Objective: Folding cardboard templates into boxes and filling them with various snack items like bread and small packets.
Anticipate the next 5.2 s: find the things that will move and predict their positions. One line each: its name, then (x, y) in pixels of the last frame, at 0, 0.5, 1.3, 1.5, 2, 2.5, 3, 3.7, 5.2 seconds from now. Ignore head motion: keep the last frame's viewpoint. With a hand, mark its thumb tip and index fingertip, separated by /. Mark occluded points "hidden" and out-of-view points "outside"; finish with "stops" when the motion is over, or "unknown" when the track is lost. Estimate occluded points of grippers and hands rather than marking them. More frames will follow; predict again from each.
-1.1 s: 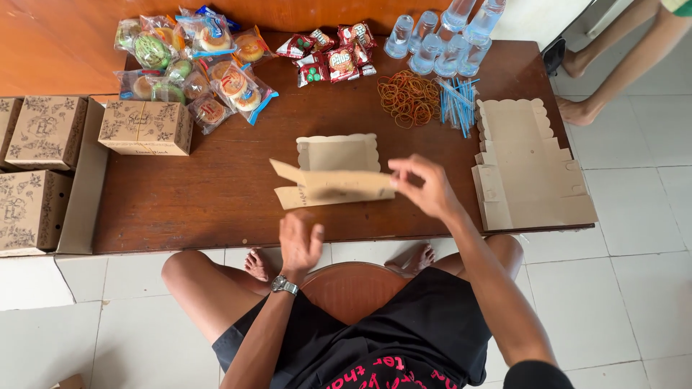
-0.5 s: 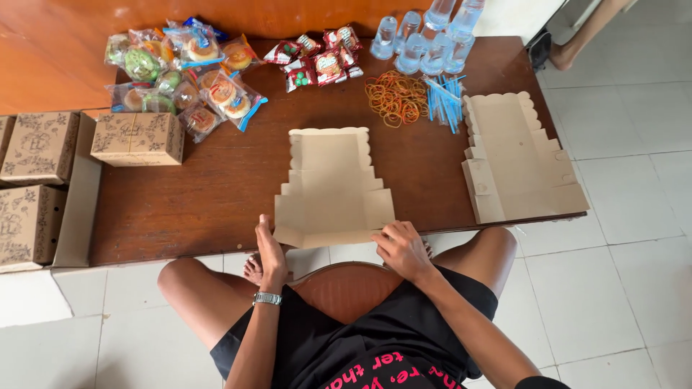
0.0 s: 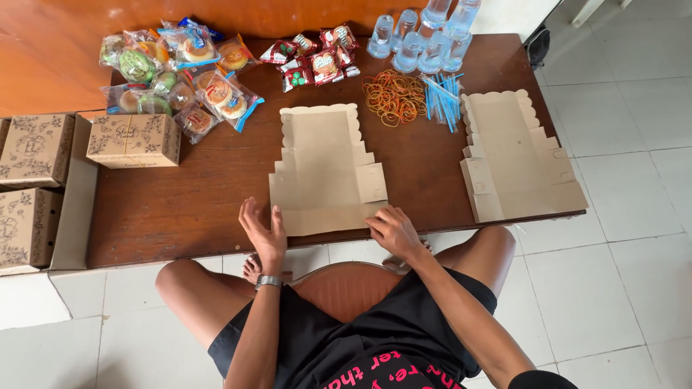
flat brown cardboard box template: (324, 173) (325, 172) (330, 168) (330, 170) (342, 172) (354, 180) stops
left hand: (278, 207)/(253, 198) (361, 239)/(357, 218) (363, 234)/(354, 219) (356, 229)/(339, 221) (325, 235)/(325, 221) (322, 247)/(319, 218) (315, 235)/(313, 222) (311, 206)/(294, 186) (319, 210)/(314, 213)
right hand: (371, 224)/(369, 225) (373, 217)/(379, 206) (384, 221)/(393, 205) (369, 232)/(369, 224) (369, 226)/(368, 217) (371, 219)/(375, 205) (408, 205)/(423, 187) (397, 215)/(419, 188) (397, 215)/(418, 188)

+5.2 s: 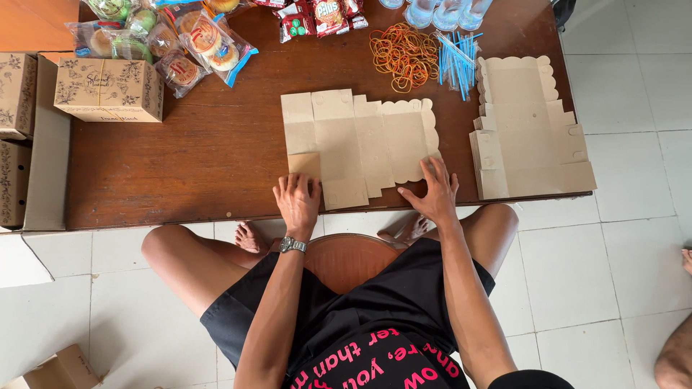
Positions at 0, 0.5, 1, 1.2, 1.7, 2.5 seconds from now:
left hand: (315, 180)/(310, 183) (297, 185)/(301, 178) (294, 191)/(298, 182) (295, 190)/(298, 183) (320, 202)/(318, 185) (330, 184)/(324, 174)

